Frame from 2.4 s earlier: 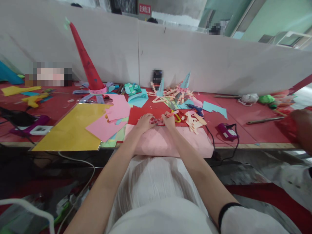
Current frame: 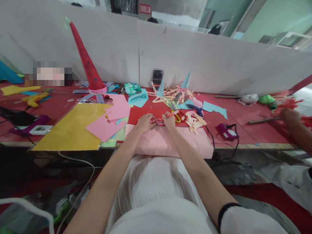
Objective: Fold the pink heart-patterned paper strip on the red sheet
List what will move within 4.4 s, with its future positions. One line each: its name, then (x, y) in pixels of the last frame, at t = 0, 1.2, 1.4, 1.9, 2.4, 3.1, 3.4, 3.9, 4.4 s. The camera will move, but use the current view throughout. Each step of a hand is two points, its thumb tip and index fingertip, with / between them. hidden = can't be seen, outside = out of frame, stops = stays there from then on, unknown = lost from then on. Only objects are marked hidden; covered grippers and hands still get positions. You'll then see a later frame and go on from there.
left hand: (155, 123)/(155, 119) (155, 124)/(155, 118) (155, 123)/(155, 118) (150, 115)/(150, 111) (144, 113)/(143, 108) (140, 106)/(143, 108) (146, 114)/(146, 111) (144, 111)/(144, 110) (144, 110)/(144, 112)
right hand: (163, 115)/(166, 118) (163, 113)/(163, 115) (161, 115)/(163, 115) (165, 113)/(167, 113) (169, 111)/(171, 110) (167, 113)/(168, 110) (167, 113)/(168, 110) stops

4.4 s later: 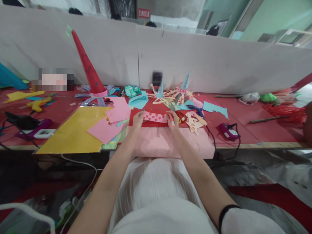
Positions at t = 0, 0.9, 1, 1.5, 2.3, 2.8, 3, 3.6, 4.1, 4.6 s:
left hand: (144, 111)/(145, 114) (142, 111)/(143, 113) (142, 111)/(142, 114) (141, 111)/(142, 115) (140, 109)/(141, 115) (142, 111)/(142, 116) (140, 110)/(141, 116) (152, 117)/(152, 119) (154, 121)/(154, 121) (153, 122)/(155, 120)
right hand: (166, 114)/(167, 113) (165, 114)/(166, 113) (166, 114)/(166, 113) (166, 115)/(166, 114) (165, 116)/(165, 114) (166, 116)/(166, 114) (165, 116)/(165, 114) (162, 118)/(161, 117) (166, 113)/(165, 113) (167, 110)/(165, 115)

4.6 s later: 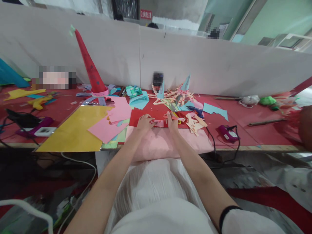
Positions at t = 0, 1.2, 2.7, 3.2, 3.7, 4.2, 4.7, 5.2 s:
left hand: (154, 122)/(155, 120) (155, 123)/(156, 121) (155, 123)/(156, 121) (155, 123)/(156, 121) (155, 123)/(155, 121) (155, 123)/(155, 121) (147, 114)/(150, 114) (133, 109)/(136, 109)
right hand: (168, 111)/(165, 116) (161, 115)/(165, 119) (162, 117)/(166, 120) (160, 115)/(165, 120) (160, 115)/(165, 119) (162, 113)/(166, 119) stops

